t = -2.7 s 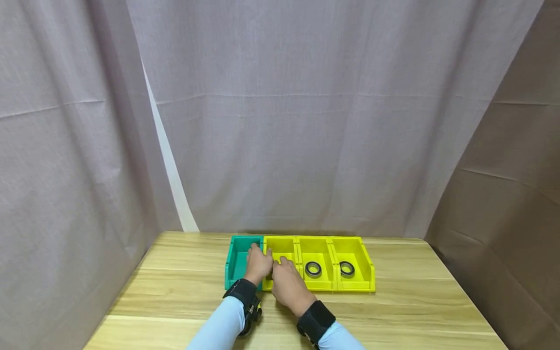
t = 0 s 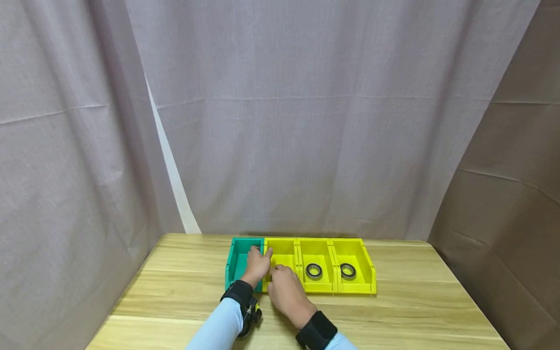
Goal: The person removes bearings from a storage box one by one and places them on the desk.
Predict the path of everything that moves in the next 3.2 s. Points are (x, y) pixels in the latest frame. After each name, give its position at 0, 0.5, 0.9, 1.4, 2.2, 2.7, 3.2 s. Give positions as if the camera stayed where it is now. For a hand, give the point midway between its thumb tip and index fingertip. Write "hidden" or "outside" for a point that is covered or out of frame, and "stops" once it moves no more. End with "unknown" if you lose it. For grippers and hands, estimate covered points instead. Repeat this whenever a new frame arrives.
black and silver ring bearing: hidden (275, 290) (275, 311) (275, 315) (276, 321) (278, 319) (279, 316)
right hand: (281, 279) (282, 285) (282, 310) (283, 326) (287, 327) (286, 327) (280, 313)

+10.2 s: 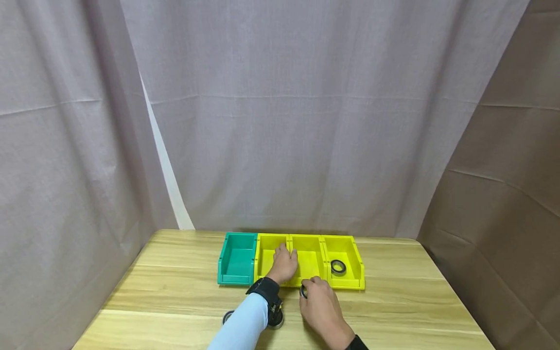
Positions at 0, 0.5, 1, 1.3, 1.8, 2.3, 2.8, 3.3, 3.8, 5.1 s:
black and silver ring bearing: (304, 291) (303, 308) (303, 309) (303, 309) (305, 310) (309, 312) (309, 312) (309, 312) (309, 312) hidden
left hand: (299, 246) (299, 246) (299, 245) (299, 245) (299, 245) (303, 242) (308, 278) (314, 280) (334, 248) (338, 258)
right hand: (311, 289) (311, 309) (308, 309) (308, 310) (308, 310) (325, 282) (364, 273) (362, 278) (361, 281) (344, 262)

